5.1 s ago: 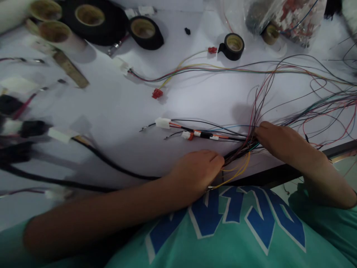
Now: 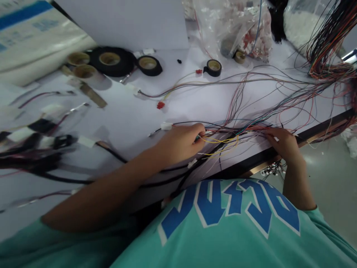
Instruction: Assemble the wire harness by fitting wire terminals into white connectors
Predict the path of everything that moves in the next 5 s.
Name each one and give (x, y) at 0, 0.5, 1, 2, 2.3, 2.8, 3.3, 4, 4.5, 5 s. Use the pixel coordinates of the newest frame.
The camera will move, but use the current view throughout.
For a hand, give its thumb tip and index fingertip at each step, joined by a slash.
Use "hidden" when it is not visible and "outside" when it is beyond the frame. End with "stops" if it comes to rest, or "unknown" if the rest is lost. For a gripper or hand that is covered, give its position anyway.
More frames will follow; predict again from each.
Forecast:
right hand: (268, 134)/(264, 134) (268, 126)/(266, 125) (266, 123)/(266, 126) (259, 127)/(255, 127) (264, 131)/(257, 130) (267, 131)/(263, 132) (266, 126)/(263, 127) (261, 126)/(257, 128) (262, 121)/(259, 125) (262, 125)/(262, 126)

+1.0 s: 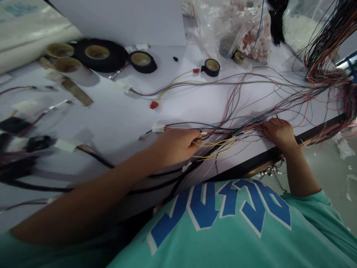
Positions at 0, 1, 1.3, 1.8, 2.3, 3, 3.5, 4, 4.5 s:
right hand: (264, 126)/(264, 129) (257, 129)/(253, 129) (262, 134)/(255, 132) (265, 134)/(261, 134) (264, 129)/(261, 130) (259, 128)/(256, 130) (260, 124)/(257, 128) (260, 127)/(260, 129) (260, 128)/(258, 132)

